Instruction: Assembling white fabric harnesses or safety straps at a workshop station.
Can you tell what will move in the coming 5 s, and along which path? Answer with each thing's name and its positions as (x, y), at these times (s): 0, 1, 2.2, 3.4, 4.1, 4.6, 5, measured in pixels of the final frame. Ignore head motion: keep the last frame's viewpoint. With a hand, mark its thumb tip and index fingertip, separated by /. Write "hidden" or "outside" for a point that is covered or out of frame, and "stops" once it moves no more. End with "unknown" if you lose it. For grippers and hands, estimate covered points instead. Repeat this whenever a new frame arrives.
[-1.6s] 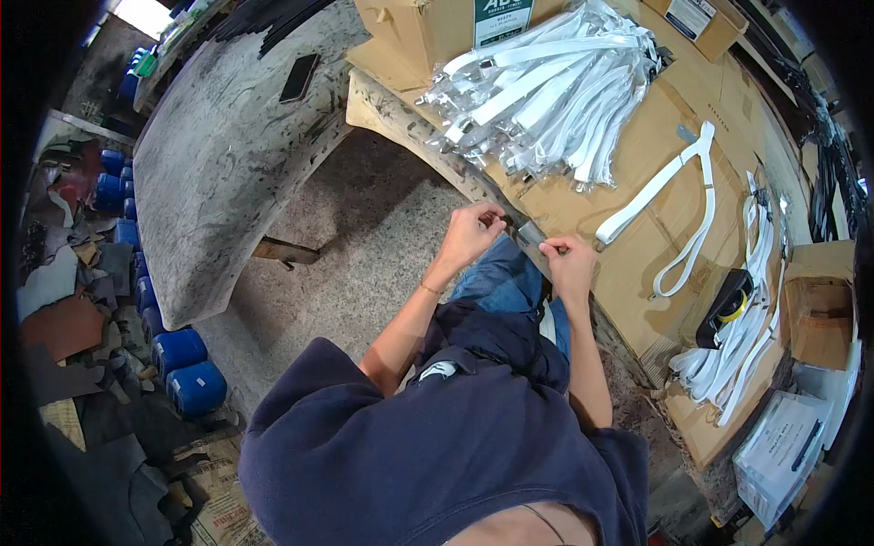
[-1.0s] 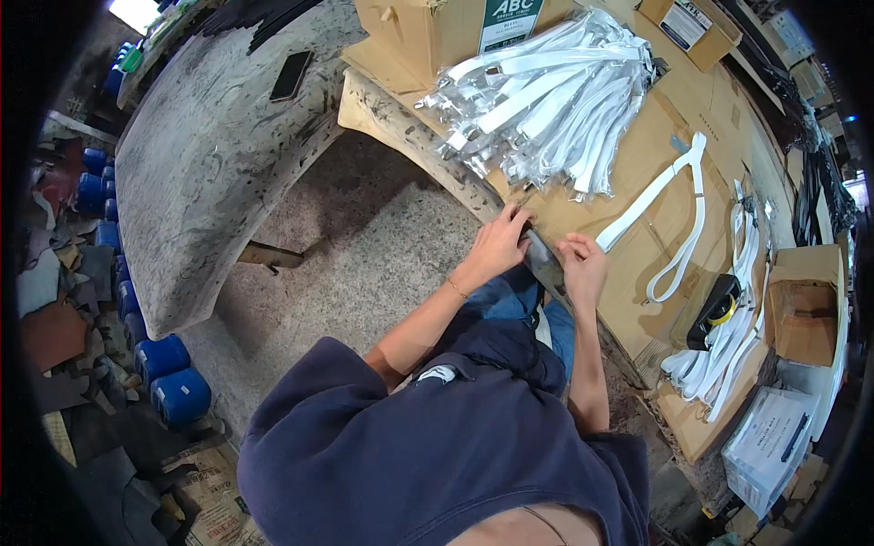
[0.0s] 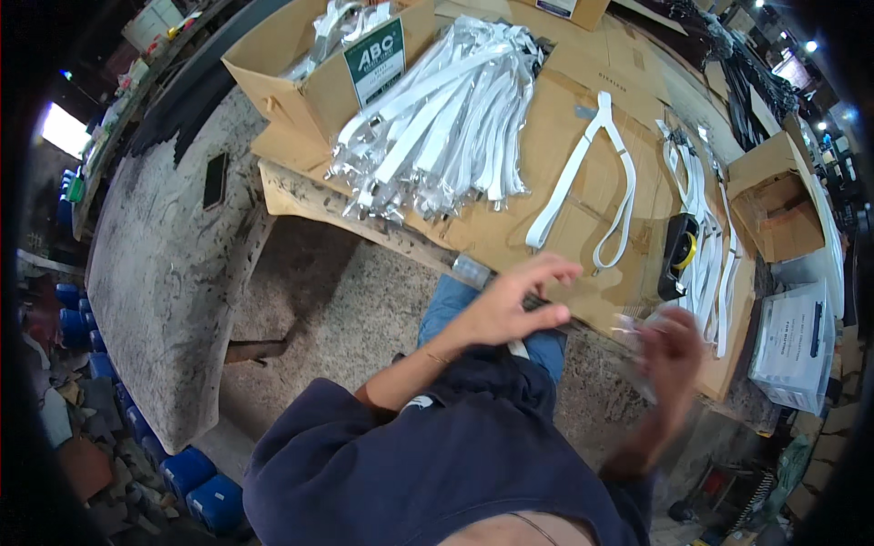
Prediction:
white Y-shaped suspenders: (583, 147) (583, 147) (582, 151) (576, 163) (577, 163) (574, 164) (570, 161)
clear plastic sleeve: (631, 334) (518, 267) (515, 311) (525, 318) (534, 320) (535, 317) (535, 312)
left hand: (566, 312)/(574, 272) (496, 229)/(505, 228) (505, 267)/(504, 271) (528, 287)/(522, 272) (535, 277)/(532, 275) (534, 270)/(530, 271) (542, 271)/(539, 267)
right hand: (649, 331)/(655, 317) (526, 305)/(518, 304) (533, 246)/(545, 241) (553, 259)/(545, 262) (541, 271)/(536, 265) (543, 251)/(542, 246) (550, 235)/(547, 239)

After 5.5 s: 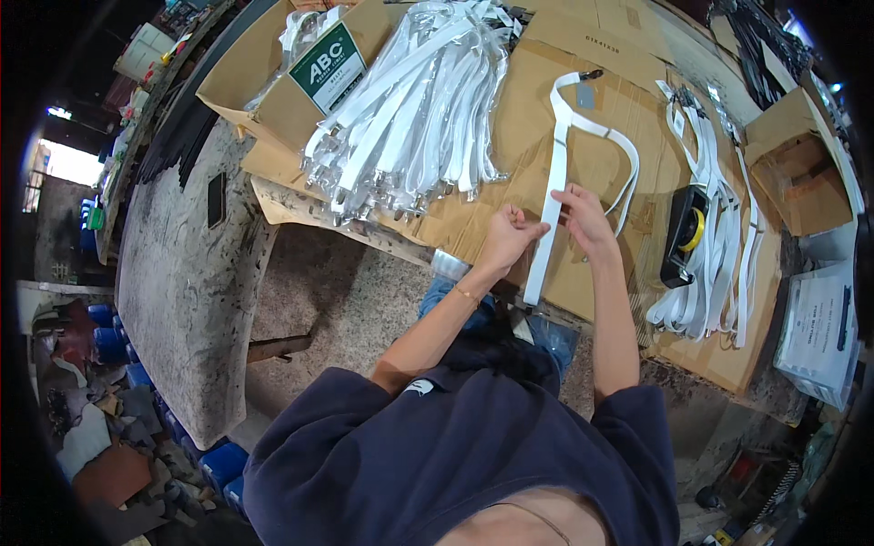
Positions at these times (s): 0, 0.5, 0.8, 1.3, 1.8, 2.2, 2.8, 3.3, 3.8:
white Y-shaped suspenders: (559, 157) (565, 162) (569, 163) (579, 158) (587, 154) (606, 154) (635, 157) (647, 155) (698, 143)
clear plastic sleeve: (534, 289) (547, 282) (548, 278) (553, 268) (548, 263) (558, 257) (582, 261) (591, 259) (622, 253)
left hand: (547, 229)/(524, 225) (567, 189)/(538, 186) (572, 192)/(543, 188) (581, 178)/(549, 176) (582, 169)/(553, 162) (607, 156)/(575, 151) (606, 182)/(606, 168) (643, 170)/(638, 175) (701, 154)/(685, 162)
right hand: (553, 190)/(549, 194) (569, 178)/(569, 183) (571, 157)/(569, 160) (587, 142)/(581, 145) (599, 134)/(576, 135) (624, 129)/(609, 133) (663, 122)/(648, 121) (676, 128)/(661, 116) (741, 113)/(724, 95)

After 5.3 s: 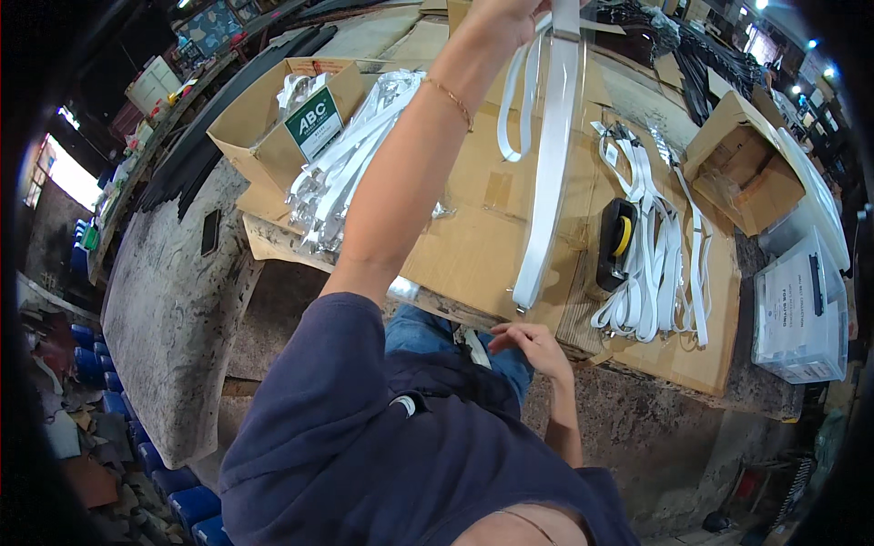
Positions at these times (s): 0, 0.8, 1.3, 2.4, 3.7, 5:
white Y-shaped suspenders: (560, 68) (584, 98) (576, 106) (568, 179) (577, 177) (575, 185)
clear plastic sleeve: (550, 171) (529, 166) (502, 164) (498, 190) (513, 199) (501, 203)
left hand: outside (592, 82)/(586, 95) (564, 45)/(557, 57) (488, 221)/(476, 214) (473, 255)/(464, 231) (399, 302)/(403, 293)
right hand: (504, 337)/(495, 331) (600, 66)/(596, 62) (569, 246)/(560, 249) (528, 283)/(531, 281) (545, 284)/(542, 276) (564, 282)/(571, 276)

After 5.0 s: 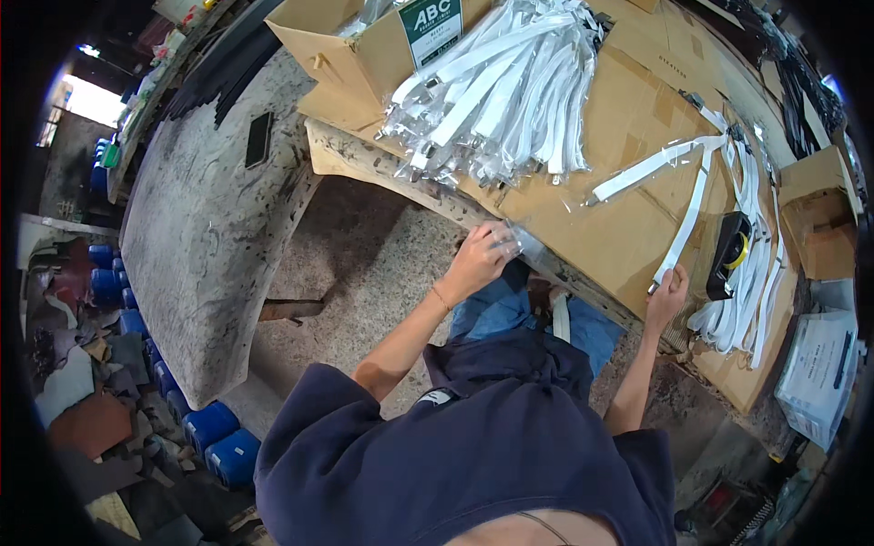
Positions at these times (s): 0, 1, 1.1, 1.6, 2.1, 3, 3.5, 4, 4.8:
white Y-shaped suspenders: (702, 177) (702, 181) (701, 182) (711, 182) (711, 182) (711, 182) (711, 182) (705, 185) (707, 195)
clear plastic sleeve: (516, 240) (538, 224) (538, 220) (540, 226) (321, 262) (575, 275) (573, 286) (584, 301) (602, 312)
left hand: (508, 253)/(516, 246) (527, 210)/(523, 205) (526, 206)/(522, 201) (516, 205)/(513, 202) (72, 414)/(67, 402) (584, 247)/(578, 230) (587, 253)/(587, 251) (609, 279)/(605, 275) (625, 295)/(619, 291)
right hand: (669, 271)/(675, 265) (671, 270)/(673, 269) (671, 270)/(675, 270) (532, 272)/(532, 251) (525, 274)/(530, 251) (583, 273)/(597, 252) (591, 272)/(603, 258) (666, 273)/(663, 285) (663, 279)/(661, 274)

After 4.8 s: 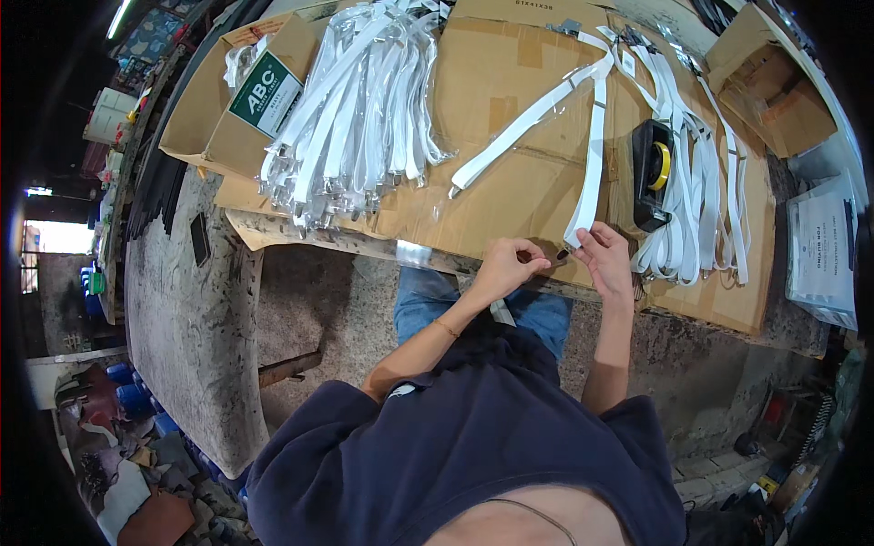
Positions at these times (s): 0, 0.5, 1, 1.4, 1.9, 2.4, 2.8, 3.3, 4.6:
white Y-shaped suspenders: (598, 120) (599, 126) (600, 128) (597, 124) (596, 119) (590, 123) (590, 114) (593, 120) (580, 120)
clear plastic sleeve: (526, 289) (530, 294) (532, 294) (533, 290) (535, 286) (551, 255) (566, 231) (566, 220) (555, 220)
left hand: (544, 263)/(539, 261) (549, 268)/(546, 266) (550, 265)/(548, 263) (556, 257)/(554, 265) (559, 240)/(560, 245) (575, 204)/(565, 195) (587, 153)/(566, 146) (592, 146)/(574, 145) (589, 112)/(570, 107)
right hand: (581, 232)/(579, 226) (574, 236)/(572, 231) (575, 238)/(573, 230) (565, 228)/(575, 211) (566, 217)/(568, 217) (581, 176)/(576, 181) (595, 143)/(590, 152) (589, 106)/(586, 110) (599, 89)/(597, 94)

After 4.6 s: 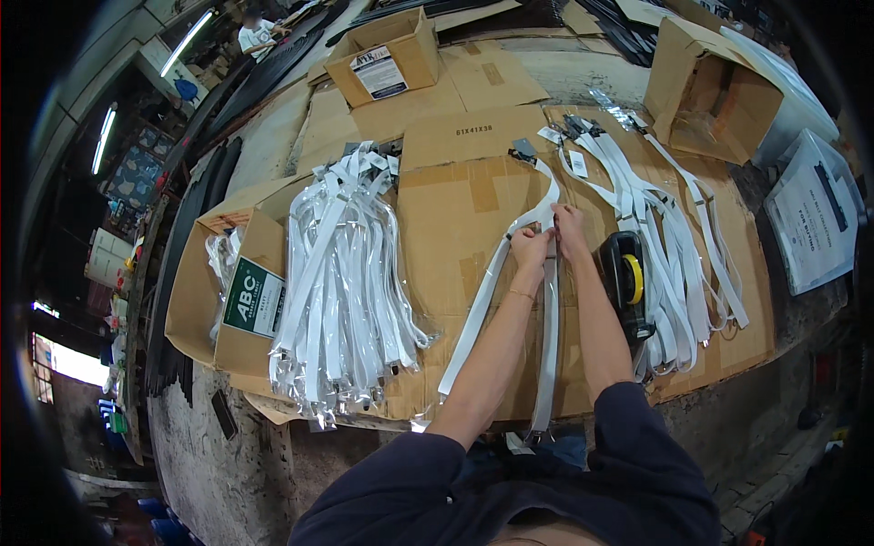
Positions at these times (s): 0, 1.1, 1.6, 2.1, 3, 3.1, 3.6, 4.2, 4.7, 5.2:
white Y-shaped suspenders: (548, 239) (537, 227) (526, 231) (548, 280) (598, 357) (599, 363) (574, 396) (544, 405) (508, 412) (472, 414)
clear plastic sleeve: (474, 321) (465, 308) (467, 341) (489, 394) (549, 438) (552, 441) (540, 458) (517, 474) (492, 486) hidden
clear plastic sleeve: (549, 348) (548, 333) (563, 350) (579, 388) (614, 434) (614, 435) (605, 449) (580, 456) (559, 454) (507, 466)
left hand: (554, 230)/(535, 233) (507, 231)/(500, 226) (511, 237)/(514, 231) (537, 277)/(537, 275) (569, 366)/(572, 341) (576, 376)/(576, 347) (557, 409)/(556, 386) (516, 420)/(514, 408) (493, 423)/(484, 416) (465, 421)/(470, 417)
right hand: (556, 202)/(556, 208) (536, 213)/(535, 201) (538, 219)/(528, 208) (561, 271)/(548, 253) (626, 340)/(611, 327) (625, 347)/(610, 333) (598, 387)/(583, 374) (561, 393)/(543, 385) (528, 400)/(512, 393) (491, 413)/(486, 407)

